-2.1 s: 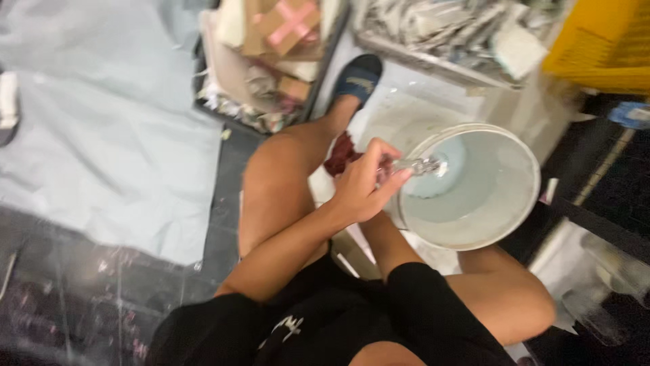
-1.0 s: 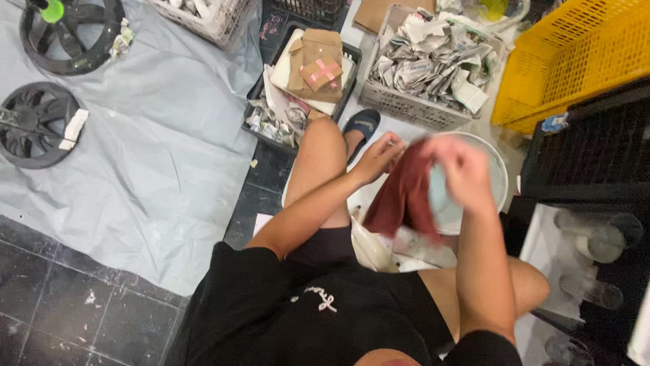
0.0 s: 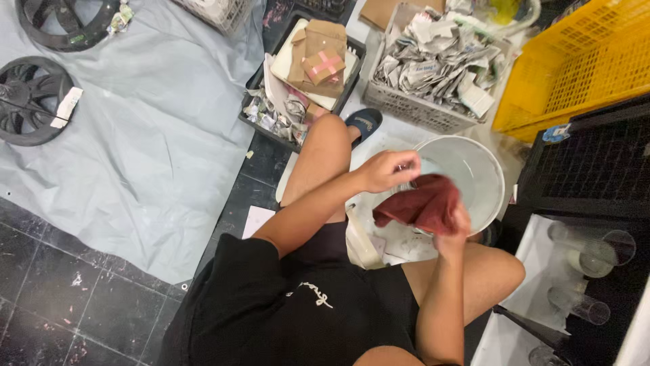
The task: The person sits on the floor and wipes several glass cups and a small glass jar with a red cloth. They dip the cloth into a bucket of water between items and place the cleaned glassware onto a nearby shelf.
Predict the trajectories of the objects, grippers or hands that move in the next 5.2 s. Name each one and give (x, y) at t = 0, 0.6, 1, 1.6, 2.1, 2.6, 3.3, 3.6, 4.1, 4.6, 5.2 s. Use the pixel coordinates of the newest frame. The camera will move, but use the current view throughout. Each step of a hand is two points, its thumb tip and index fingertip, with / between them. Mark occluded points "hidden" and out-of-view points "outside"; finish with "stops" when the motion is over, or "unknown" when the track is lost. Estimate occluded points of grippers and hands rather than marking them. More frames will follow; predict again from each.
red cloth: (421, 205) (478, 182) (410, 180) (398, 231) (426, 176) (424, 185) (427, 208) (437, 199) (451, 216) (426, 211) (413, 207)
small clear stemmed glass: (406, 171) (412, 180) (414, 191) (418, 209) (414, 173) (418, 180) (424, 180) (433, 185) (453, 198) (439, 184) (422, 182)
left hand: (418, 174)/(416, 172) (407, 158)/(407, 163) (412, 171)/(410, 177) (426, 216)/(425, 208) (419, 159)/(414, 162) (412, 153)/(413, 166) (426, 190)/(430, 175) (427, 181)/(435, 170) (441, 210)/(464, 187) (434, 191)/(450, 180) (428, 193)/(430, 178)
right hand: (450, 207)/(443, 200) (525, 200)/(512, 194) (417, 192)/(418, 191) (410, 227)/(405, 214) (419, 185)/(425, 168) (439, 191)/(445, 167) (454, 187)/(444, 182) (449, 197)/(457, 192) (464, 212)/(469, 207) (439, 200)/(435, 190) (411, 197)/(420, 193)

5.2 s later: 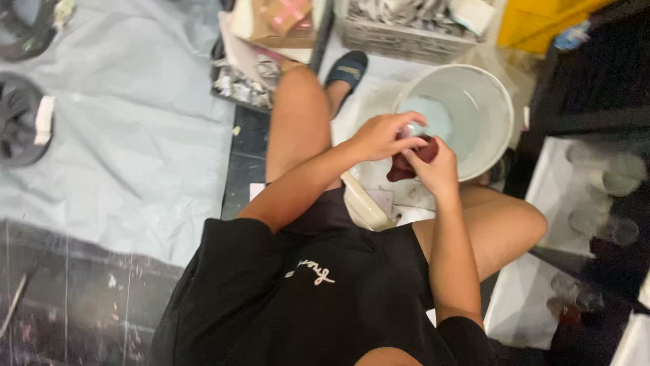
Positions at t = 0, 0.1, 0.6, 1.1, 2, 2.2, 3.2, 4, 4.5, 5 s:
red cloth: (411, 160) (421, 155) (480, 147) (425, 159) (395, 154) (399, 138) (458, 166) (476, 213) (511, 215) (502, 213)
small clear stemmed glass: (412, 132) (412, 133) (418, 150) (423, 139) (400, 128) (408, 129) (452, 135) (527, 176) hidden hidden
left hand: (421, 143)/(422, 125) (420, 136)/(412, 126) (412, 119)/(407, 123) (427, 148)/(423, 141) (408, 133)/(404, 124) (407, 121)/(398, 120) (451, 121)/(448, 127) (508, 177)/(517, 164) (526, 178)/(521, 170) (519, 171)/(516, 167)
right hand: (406, 149)/(417, 141) (409, 151)/(421, 140) (500, 170)/(475, 134) (400, 166)/(424, 140) (388, 152)/(395, 139) (391, 145)/(407, 127) (485, 171)/(470, 150) (482, 221)/(489, 193) (516, 231)/(523, 204) (506, 225)/(519, 204)

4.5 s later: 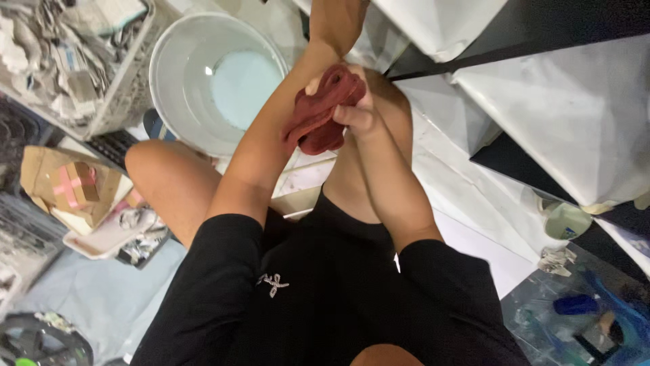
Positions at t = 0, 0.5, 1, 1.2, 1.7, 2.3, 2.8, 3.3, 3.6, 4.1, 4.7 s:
red cloth: (323, 112) (324, 115) (328, 116) (352, 130) (440, 114) (440, 26) (482, 56) (360, 173) (271, 142) (318, 75) (266, 93)
small flared clear glass: hidden hidden hidden hidden hidden hidden hidden (335, 158) (230, 123) (258, 92) (228, 148)
left hand: (362, 10)/(352, 12) (357, 11)/(352, 12) (359, 13)/(350, 8) (350, 80)/(358, 50) (374, 212)/(392, 201) (394, 192)/(403, 169) (383, 189)/(389, 168) (295, 154)/(317, 134) (240, 128)/(259, 114) (251, 78)/(249, 79) (248, 141)/(234, 128)
right hand: (339, 117)/(323, 88) (337, 117)/(328, 86) (350, 112)/(332, 82) (400, 119)/(365, 95) (436, 107)/(448, 94) (468, 9)/(466, 12) (486, 66)/(505, 40) (365, 169)/(365, 153) (274, 132)/(262, 105) (336, 50)/(316, 45) (277, 101)/(264, 59)

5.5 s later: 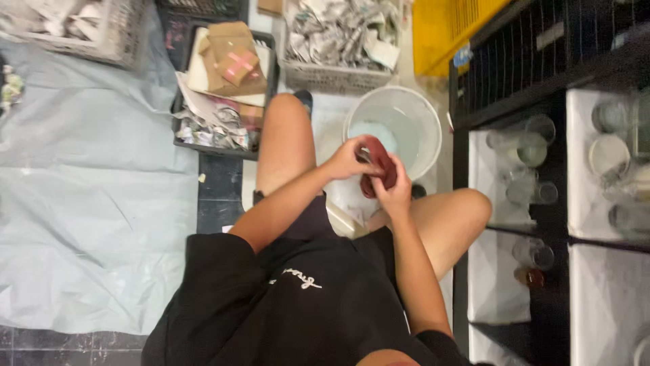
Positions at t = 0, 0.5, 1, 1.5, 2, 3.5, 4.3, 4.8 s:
red cloth: (378, 166) (398, 172) (404, 182) (393, 170) (393, 172) (406, 143) (385, 144) (415, 148)
small flared clear glass: (365, 156) (373, 155) (388, 165) (380, 151) (371, 159) (367, 146) (360, 125) (363, 128)
left hand: (381, 172)/(376, 157) (380, 170)/(387, 145) (386, 173)/(387, 156) (379, 155)/(368, 170) (366, 143)/(362, 158) (369, 151)/(372, 140) (363, 111)/(372, 127) (355, 106)/(370, 127)
right hand: (373, 176)/(387, 157) (411, 163)/(404, 153) (415, 170)/(411, 166) (389, 172)/(405, 162) (392, 178)/(402, 169) (401, 142)/(414, 128) (394, 148)/(398, 137) (440, 140)/(444, 136)

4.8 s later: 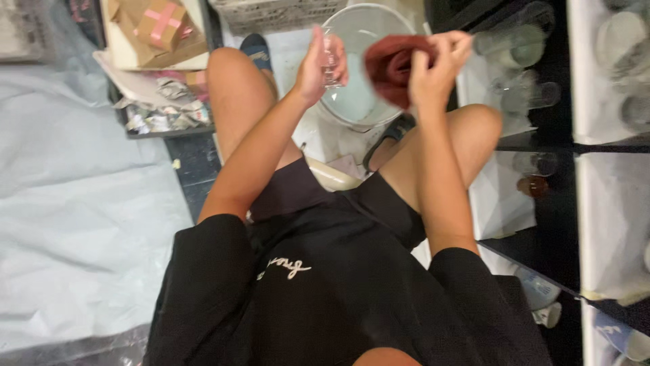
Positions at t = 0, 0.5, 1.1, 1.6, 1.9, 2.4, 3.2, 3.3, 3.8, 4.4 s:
red cloth: (396, 68) (387, 54) (344, 65) (361, 96) (373, 87) (367, 89) (360, 86) (365, 88) (375, 76) (383, 83)
small flared clear glass: (330, 58) (355, 77) (328, 75) (352, 100) (362, 102) (371, 117) (341, 102) (346, 101) (354, 98) (359, 93)
left hand: (313, 31)/(337, 55) (363, 95)/(359, 83) (338, 88)/(335, 74) (355, 108)/(353, 89) (365, 113)/(366, 89) (373, 110)/(385, 106) (342, 117)/(352, 95) (346, 114)/(355, 92) (356, 91)/(359, 104) (360, 104)/(365, 84)
right hand: (424, 51)/(429, 45) (409, 52)/(410, 36) (341, 97)/(351, 84) (383, 92)/(367, 109) (380, 99)/(367, 113) (401, 97)/(387, 112) (361, 100)/(365, 119) (362, 100)/(362, 113) (375, 95)/(370, 95) (380, 112)/(377, 106)

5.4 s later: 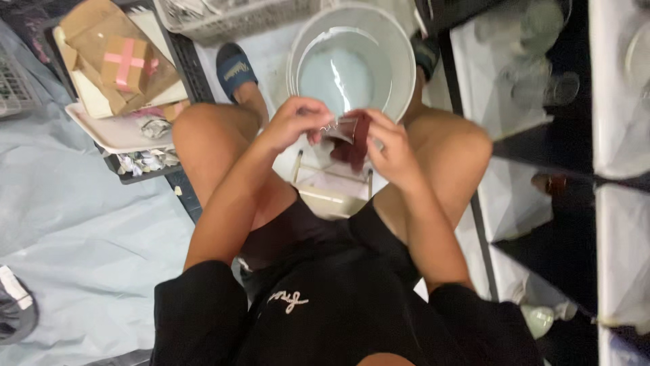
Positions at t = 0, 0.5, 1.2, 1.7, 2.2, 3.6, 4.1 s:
red cloth: (351, 142) (354, 122) (366, 140) (374, 165) (371, 158) (334, 130) (346, 117)
small flared clear glass: (339, 128) (335, 127) (348, 121) (354, 142) (379, 129) (342, 81) (346, 115)
left hand: (328, 117)/(328, 124) (340, 119)/(332, 119) (352, 131)/(356, 113) (356, 148)/(357, 142) (370, 142)/(379, 120) (338, 101)/(352, 95) (350, 128)/(344, 117)
right hand: (365, 133)/(349, 123) (355, 131)/(347, 123) (365, 148)/(361, 122) (363, 169)/(359, 152) (398, 131)/(372, 125) (346, 133)/(359, 102) (333, 142)/(346, 101)

